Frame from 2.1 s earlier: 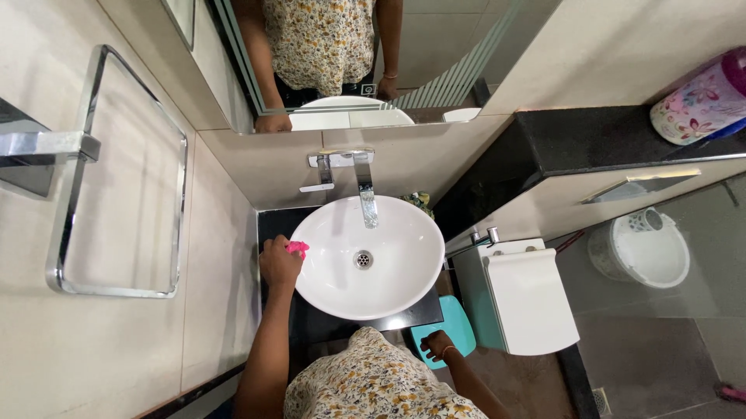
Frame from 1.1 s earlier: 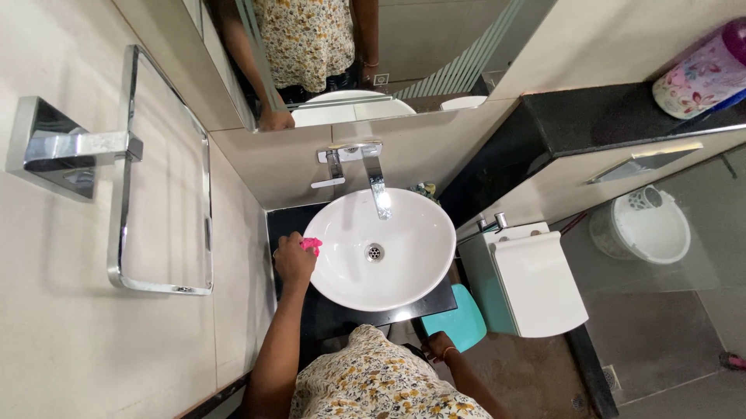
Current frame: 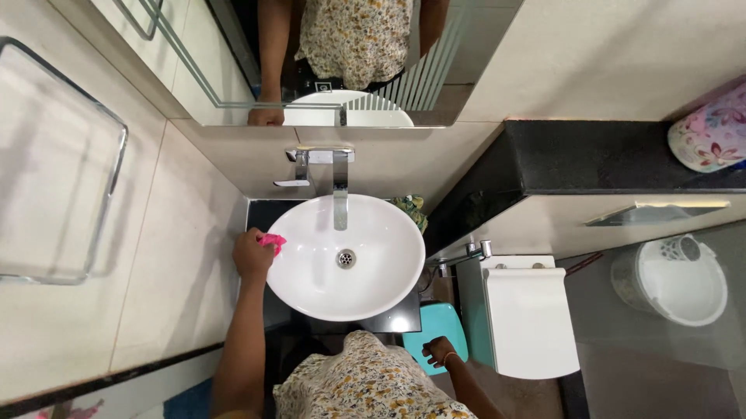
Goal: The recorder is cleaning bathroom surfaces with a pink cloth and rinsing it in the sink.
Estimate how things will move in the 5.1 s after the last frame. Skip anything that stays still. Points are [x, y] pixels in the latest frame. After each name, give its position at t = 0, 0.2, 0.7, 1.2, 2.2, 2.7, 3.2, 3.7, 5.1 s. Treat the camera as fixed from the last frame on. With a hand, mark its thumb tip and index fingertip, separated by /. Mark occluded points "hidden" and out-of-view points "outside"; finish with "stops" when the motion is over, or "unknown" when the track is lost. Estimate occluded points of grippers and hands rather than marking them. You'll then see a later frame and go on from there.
pink cloth: [272, 241] [269, 243] [273, 237] [275, 232] [271, 250] [270, 271] [276, 233] [279, 220] [259, 259]
left hand: [270, 243]/[262, 238] [270, 245]/[261, 240] [273, 239]/[265, 234] [276, 237]/[269, 229] [271, 253]/[263, 247] [274, 270]/[262, 267] [270, 227]/[269, 225] [280, 219]/[274, 213] [263, 259]/[248, 253]
right hand: [421, 344]/[423, 352] [425, 340]/[426, 346] [410, 338]/[411, 346] [388, 347]/[393, 353] [413, 350]/[416, 358] [429, 345]/[432, 352] [417, 351]/[417, 359] [396, 358]/[395, 363] [411, 340]/[412, 345]

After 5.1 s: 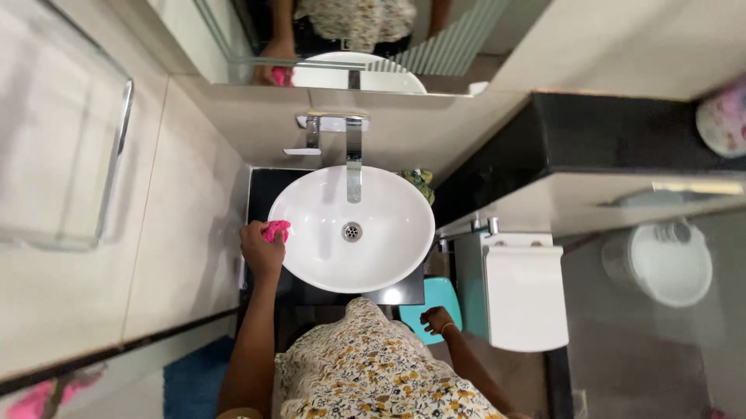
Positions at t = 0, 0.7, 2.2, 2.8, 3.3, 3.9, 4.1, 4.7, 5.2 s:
pink cloth: [276, 230] [285, 248] [270, 236] [301, 266] [346, 273] [300, 252] [275, 216] [277, 186] [319, 270]
left hand: [281, 230]/[265, 223] [288, 243]/[274, 243] [280, 240]/[277, 228] [299, 269]/[293, 256] [348, 277]/[342, 267] [308, 266]/[302, 253] [300, 266]/[283, 244] [281, 266]/[269, 250] [279, 254]/[270, 239]
right hand: [418, 313]/[419, 318] [427, 301]/[426, 306] [286, 248]/[279, 224] [303, 276]/[298, 254] [351, 284]/[345, 265] [310, 262]/[304, 249] [283, 228]/[281, 213] [286, 194]/[281, 185] [334, 275]/[317, 270]

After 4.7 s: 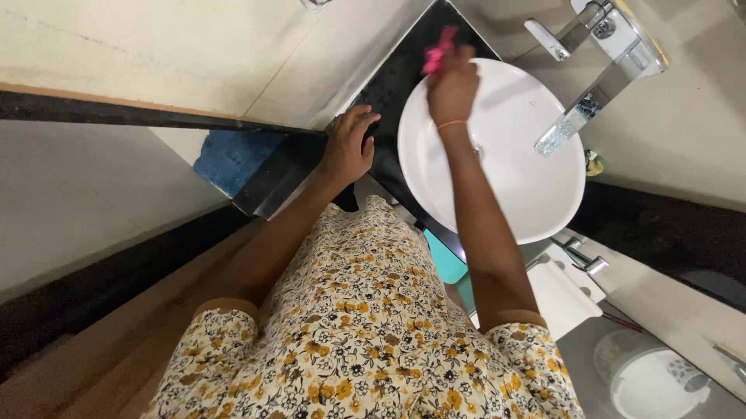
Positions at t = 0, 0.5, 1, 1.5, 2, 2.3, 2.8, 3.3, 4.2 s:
pink cloth: [439, 52] [398, 178] [455, 233] [546, 218] [545, 184] [539, 215] [486, 224] [427, 190] [423, 111]
left hand: [371, 140]/[377, 115] [382, 129]/[391, 107] [411, 117]/[405, 77] [407, 113]/[411, 81] [407, 115]/[411, 84] [408, 115]/[413, 84] [418, 117]/[411, 86] [416, 132]/[408, 93] [416, 134]/[429, 110]
right hand: [437, 70]/[444, 55] [405, 195]/[397, 176] [467, 247]/[454, 233] [551, 232]/[555, 216] [565, 196]/[562, 183] [541, 240]/[546, 223] [466, 246]/[481, 235] [412, 192]/[423, 194] [435, 123]/[432, 113]

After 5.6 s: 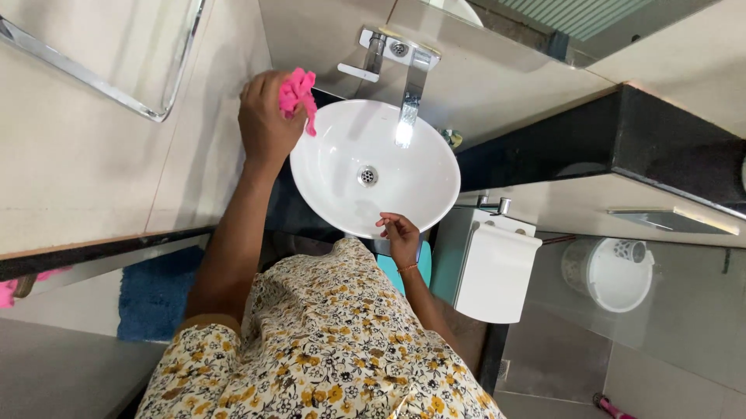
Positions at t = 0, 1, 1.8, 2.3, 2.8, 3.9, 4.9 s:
pink cloth: [296, 93] [288, 74] [317, 128] [313, 129] [313, 127] [310, 134] [310, 134]
left hand: [300, 106]/[288, 77] [284, 86]/[277, 61] [315, 141]/[313, 123] [312, 132]/[308, 120] [317, 136]/[308, 112] [346, 96]/[348, 60] [343, 65]/[347, 66]
right hand: [386, 220]/[381, 214] [391, 221]/[385, 216] [389, 221]/[383, 215] [387, 219]/[382, 214] [383, 217]/[384, 213] [399, 199]/[395, 217] [404, 202]/[398, 218]

